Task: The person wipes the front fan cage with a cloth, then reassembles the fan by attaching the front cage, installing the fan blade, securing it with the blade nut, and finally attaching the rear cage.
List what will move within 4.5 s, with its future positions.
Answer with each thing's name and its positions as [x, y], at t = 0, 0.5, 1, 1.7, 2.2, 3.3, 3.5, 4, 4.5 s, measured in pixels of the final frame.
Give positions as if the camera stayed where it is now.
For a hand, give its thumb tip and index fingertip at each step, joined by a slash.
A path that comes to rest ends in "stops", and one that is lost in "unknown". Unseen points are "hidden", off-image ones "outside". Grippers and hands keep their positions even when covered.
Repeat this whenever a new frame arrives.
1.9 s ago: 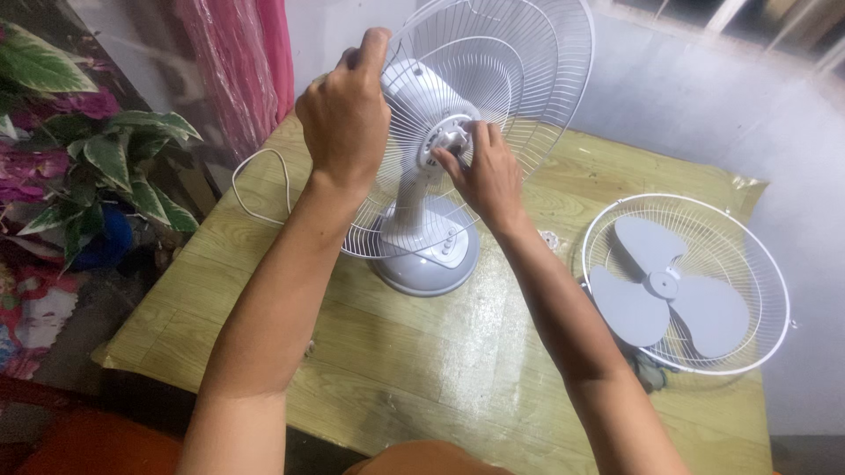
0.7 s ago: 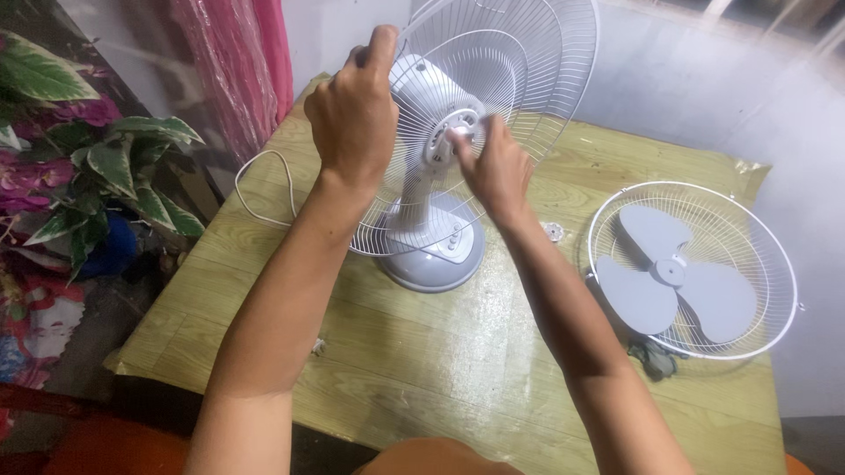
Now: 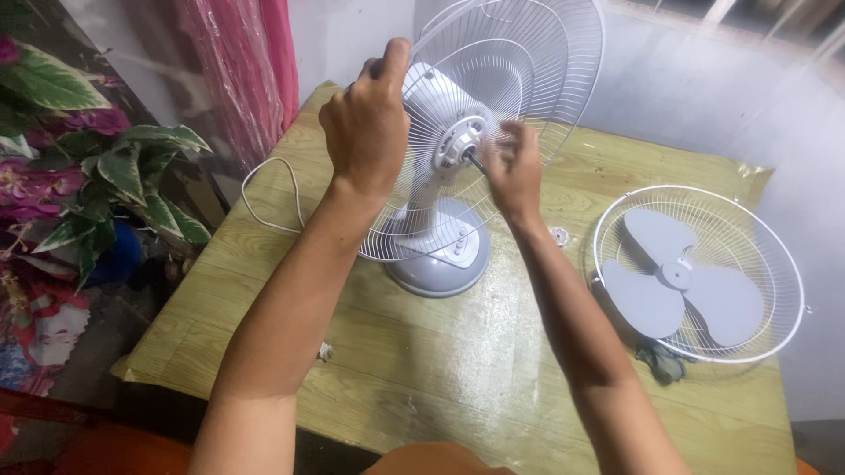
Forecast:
white cage lock nut: [465, 144] [463, 147] [470, 148] [461, 158] [459, 152] [469, 147] [463, 161] [466, 164] [452, 167]
left hand: [381, 80]/[394, 53] [385, 82]/[396, 55] [385, 79]/[397, 54] [375, 71]/[385, 52] [366, 64]/[374, 55] [419, 161]/[458, 133] [447, 179]/[454, 141] [456, 186]/[466, 146] [613, 271]/[652, 251]
right hand: [481, 141]/[500, 125] [477, 129]/[496, 132] [491, 132]/[489, 149] [471, 154]/[472, 177] [445, 172]/[485, 123] [457, 157]/[480, 139] [448, 184]/[471, 153] [458, 189]/[481, 157] [598, 262]/[607, 243]

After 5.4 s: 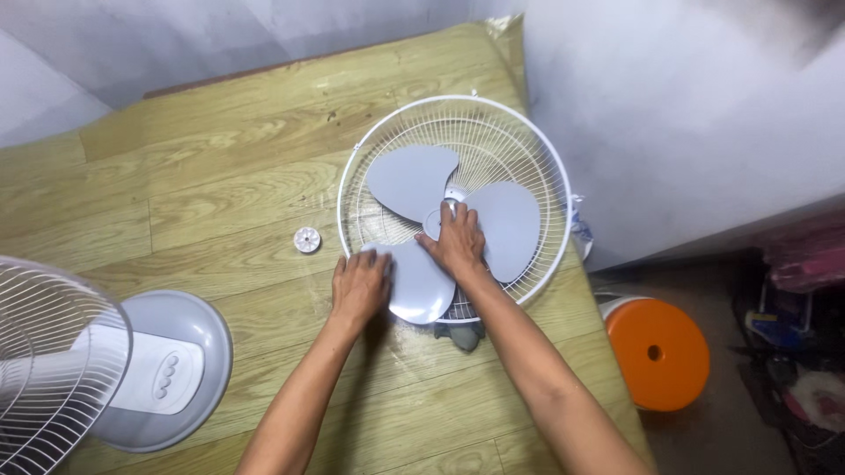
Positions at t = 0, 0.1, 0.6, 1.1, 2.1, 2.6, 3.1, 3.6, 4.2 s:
grey three-blade fan propeller: [445, 222] [444, 220] [435, 211] [305, 350] outside outside outside outside outside
left hand: [385, 265]/[385, 249] [379, 250]/[377, 237] [328, 238]/[337, 222] [271, 406]/[251, 354] outside outside outside outside unknown
right hand: [419, 239]/[447, 204] [422, 239]/[445, 203] [426, 228]/[449, 189] [342, 380]/[305, 363] outside outside outside outside outside

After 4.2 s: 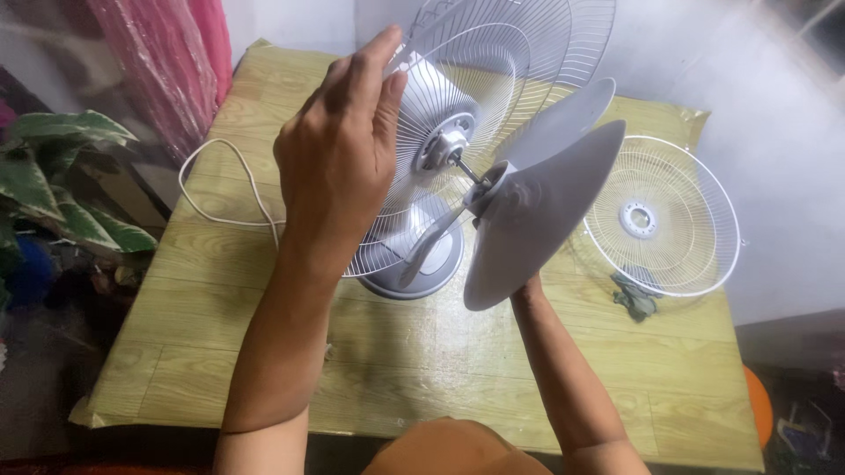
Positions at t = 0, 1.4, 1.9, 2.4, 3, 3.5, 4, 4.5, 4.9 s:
grey three-blade fan propeller: [495, 193] [474, 164] [469, 171] [469, 171] [469, 171] [469, 171] [469, 171] [469, 171] [507, 170]
white blade nut cap: [550, 200] [550, 200] [550, 200] [550, 200] [550, 200] [576, 195] [615, 186] [551, 192] [551, 175]
left hand: [399, 76]/[390, 33] [455, 101]/[441, 67] [476, 135]/[489, 97] [607, 227]/[640, 207] [559, 212]/[575, 195] [561, 213]/[575, 197] [591, 219]/[615, 197] [474, 211]/[498, 184] [436, 193]/[408, 175]
right hand: [485, 224]/[515, 176] [459, 204]/[482, 164] [499, 238]/[558, 187] [583, 270]/[590, 251] [549, 225]/[551, 210] [541, 230]/[542, 215] [614, 188]/[624, 172] [548, 212]/[566, 177] [544, 196]/[560, 166]

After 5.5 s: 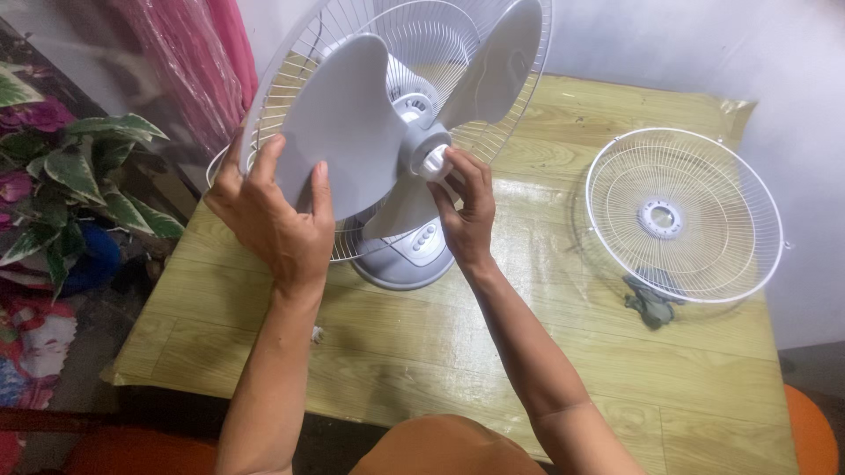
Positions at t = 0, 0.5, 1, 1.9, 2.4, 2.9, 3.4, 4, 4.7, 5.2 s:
left hand: [326, 166]/[278, 145] [322, 164]/[270, 140] [320, 166]/[270, 143] [318, 170]/[266, 148] [316, 172]/[261, 147] stops
right hand: [429, 186]/[444, 153] [433, 168]/[444, 164] [406, 183]/[428, 151] [429, 175]/[440, 166] [417, 176]/[440, 149] [417, 181]/[434, 152] [411, 180]/[437, 147] [423, 174]/[458, 148] [417, 172]/[439, 153] [412, 180]/[442, 146]

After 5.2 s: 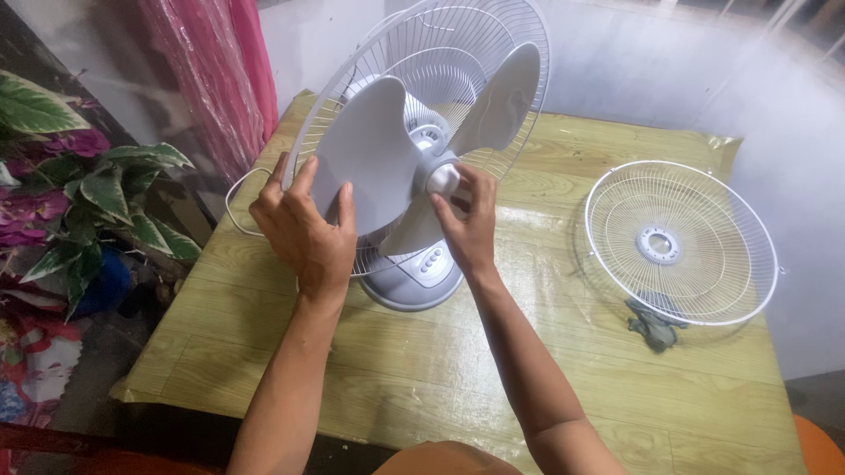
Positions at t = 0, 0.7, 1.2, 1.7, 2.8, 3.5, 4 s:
grey three-blade fan propeller: [436, 172] [438, 171] [438, 172] [436, 171] [406, 183] stops
white blade nut cap: [444, 179] [445, 177] [445, 178] [444, 178] [424, 191] stops
left hand: [350, 185]/[310, 160] [350, 185]/[311, 160] [352, 186]/[313, 161] [351, 187]/[312, 162] [362, 198]/[330, 174] [622, 273]/[624, 256] [587, 278]/[583, 254]
right hand: [433, 195]/[459, 167] [442, 187]/[464, 173] [441, 184]/[462, 173] [439, 182]/[457, 173] [445, 221]/[466, 189] [665, 300]/[672, 296] [637, 285]/[629, 285]

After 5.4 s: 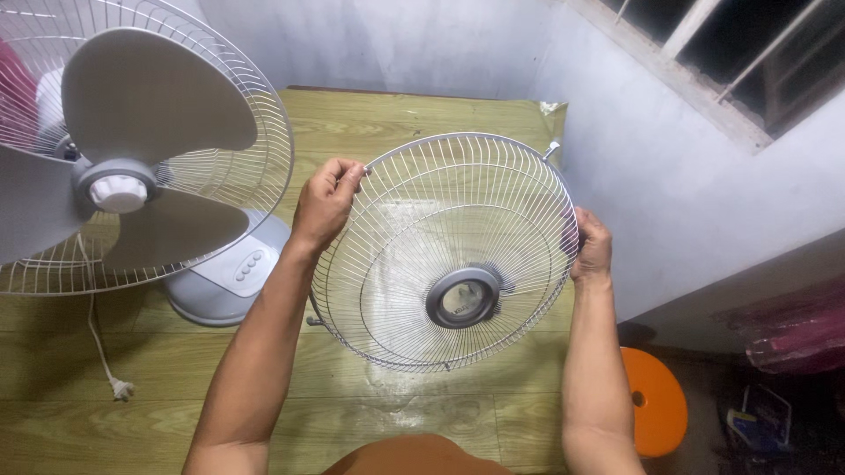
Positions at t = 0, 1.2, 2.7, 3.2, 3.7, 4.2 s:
front wire fan cage with logo: [449, 260] [95, 261] [72, 208] [75, 187] [76, 186] [84, 184]
left hand: [359, 168]/[364, 176] outside outside outside outside outside
right hand: [580, 208]/[567, 211] [253, 68]/[270, 108] [205, 60]/[231, 65] [258, 92]/[253, 95] [274, 101]/[266, 103] [276, 100]/[268, 100]

